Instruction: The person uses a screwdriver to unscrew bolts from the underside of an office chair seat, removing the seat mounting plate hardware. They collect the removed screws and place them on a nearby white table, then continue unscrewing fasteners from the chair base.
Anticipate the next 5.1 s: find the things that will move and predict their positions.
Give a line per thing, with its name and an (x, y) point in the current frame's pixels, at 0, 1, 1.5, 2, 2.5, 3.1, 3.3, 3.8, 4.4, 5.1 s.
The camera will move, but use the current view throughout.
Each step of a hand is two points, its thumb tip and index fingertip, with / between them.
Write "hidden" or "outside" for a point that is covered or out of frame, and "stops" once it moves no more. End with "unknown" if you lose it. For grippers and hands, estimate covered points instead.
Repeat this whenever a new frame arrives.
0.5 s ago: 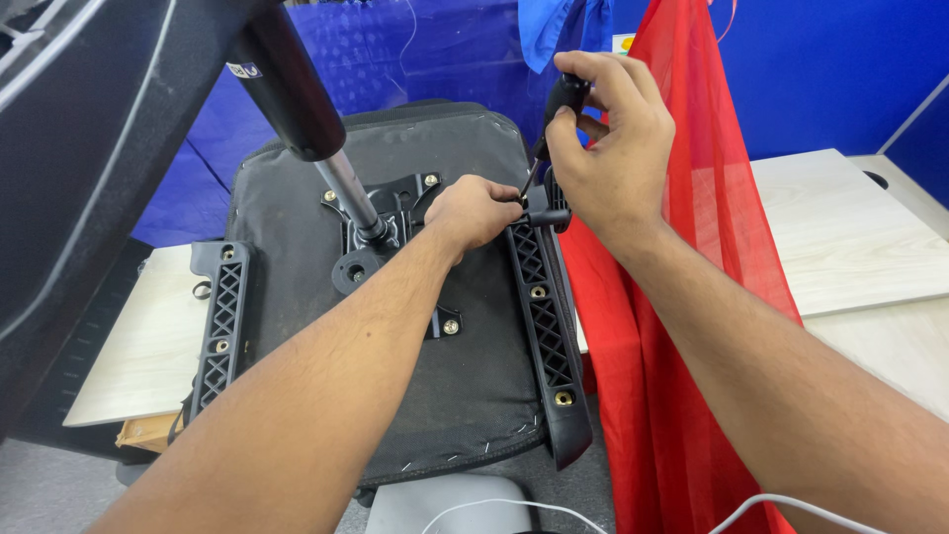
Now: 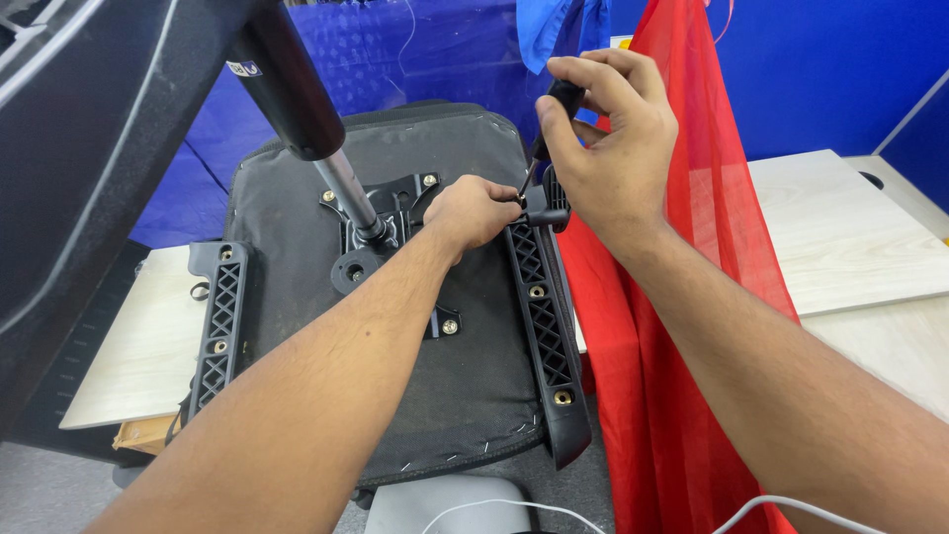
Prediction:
right hand: (544, 99)/(547, 60) (548, 110)/(554, 60) (565, 114)/(570, 61) (572, 119)/(553, 74) (544, 111)/(548, 83) (554, 104)/(560, 69) (564, 103)/(561, 59) (549, 111)/(566, 87) (556, 111)/(568, 57) (546, 119)/(553, 78)

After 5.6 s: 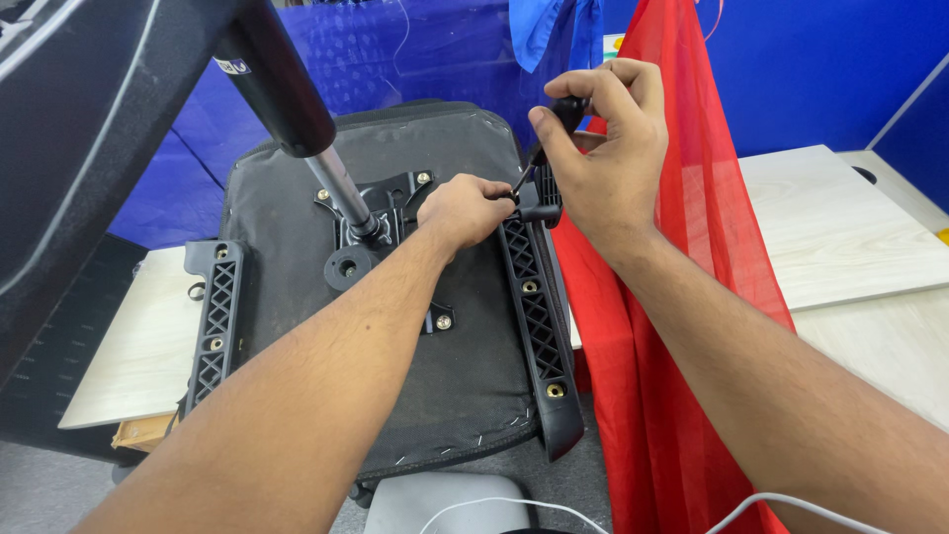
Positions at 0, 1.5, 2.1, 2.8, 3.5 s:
black-handled screwdriver: (544, 144) (547, 140) (606, 136) (593, 320) (640, 529)
small metal screw: (513, 197) (509, 198) hidden hidden (638, 389)
left hand: (508, 207)/(508, 189) (498, 210)/(505, 189) (508, 189)/(494, 199) (526, 214)/(508, 239) (629, 378)/(619, 371)
right hand: (535, 112)/(549, 88) (552, 119)/(561, 65) (641, 102)/(665, 68) (610, 212)/(603, 211) (642, 400)/(643, 394)

